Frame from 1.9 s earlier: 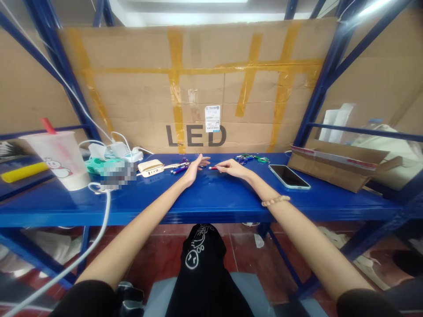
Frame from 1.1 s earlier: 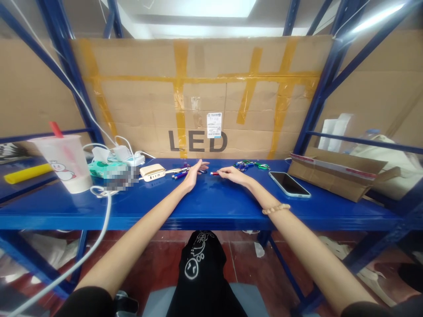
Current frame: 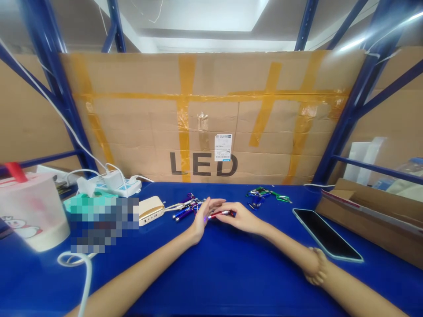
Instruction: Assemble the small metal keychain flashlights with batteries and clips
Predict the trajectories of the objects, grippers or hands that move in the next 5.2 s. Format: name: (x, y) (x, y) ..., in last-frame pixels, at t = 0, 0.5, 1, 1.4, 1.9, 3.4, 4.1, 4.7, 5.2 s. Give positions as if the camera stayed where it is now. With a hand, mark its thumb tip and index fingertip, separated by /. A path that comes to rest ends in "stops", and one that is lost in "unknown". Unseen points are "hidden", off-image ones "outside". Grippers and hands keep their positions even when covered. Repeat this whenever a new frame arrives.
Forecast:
red metal keychain flashlight: (219, 214) (222, 218) (225, 231) (227, 243) (223, 246) (225, 242) (224, 236) (225, 240) (223, 240)
left hand: (209, 196)/(226, 200) (214, 201)/(229, 200) (217, 208)/(236, 215) (219, 221)/(238, 226) (214, 218)/(232, 227) (223, 218)/(226, 216) (208, 218)/(228, 218) (212, 219)/(232, 226) (210, 218)/(231, 224)
right hand: (216, 216)/(209, 216) (219, 219)/(210, 217) (222, 236)/(213, 228) (224, 244)/(223, 248) (221, 248)/(213, 238) (225, 241)/(220, 231) (226, 237)/(220, 228) (223, 244)/(219, 233) (226, 238)/(219, 229)

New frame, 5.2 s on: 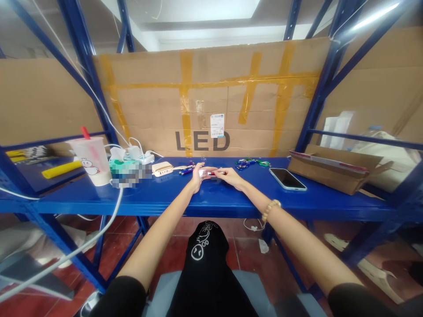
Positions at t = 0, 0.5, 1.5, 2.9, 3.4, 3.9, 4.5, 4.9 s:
red metal keychain flashlight: (211, 173) (212, 174) (213, 173) (215, 179) (202, 176) (189, 173) stops
blue metal keychain flashlight: hidden hidden hidden hidden hidden hidden (227, 171) (217, 172)
left hand: (204, 162)/(218, 168) (204, 162)/(218, 168) (204, 162)/(218, 170) (213, 168)/(212, 166) (207, 171)/(202, 166) (216, 173)/(213, 169) (217, 171)/(216, 170) (216, 169)/(216, 172)
right hand: (213, 172)/(210, 172) (213, 172)/(210, 174) (213, 171)/(211, 174) (221, 170)/(216, 166) (237, 166)/(241, 162) (240, 168)/(245, 167) (226, 167)/(227, 171) (222, 168)/(218, 164)

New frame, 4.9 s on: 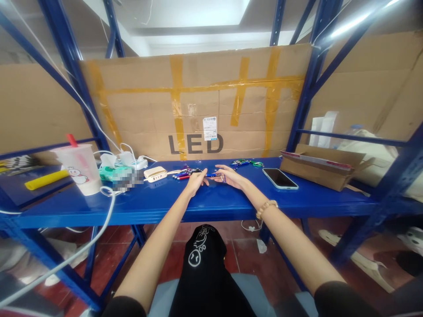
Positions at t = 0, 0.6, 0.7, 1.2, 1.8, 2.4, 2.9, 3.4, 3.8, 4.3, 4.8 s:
blue metal keychain flashlight: (211, 175) (209, 176) (209, 176) (209, 178) (211, 171) (276, 180) (212, 177) stops
left hand: (210, 172)/(210, 175) (210, 173)/(210, 174) (210, 173)/(210, 174) (208, 171)/(208, 171) (203, 167)/(203, 167) (203, 167)/(203, 167) (204, 168)/(205, 168) (205, 167)/(207, 169) (207, 169)/(208, 170) unknown
right hand: (215, 171)/(212, 167) (208, 177)/(206, 178) (208, 177)/(206, 179) (209, 171)/(216, 181) (210, 166)/(210, 174) (293, 174)/(288, 178) (211, 168)/(210, 178) (203, 176)/(206, 182) (206, 174)/(205, 178) stops

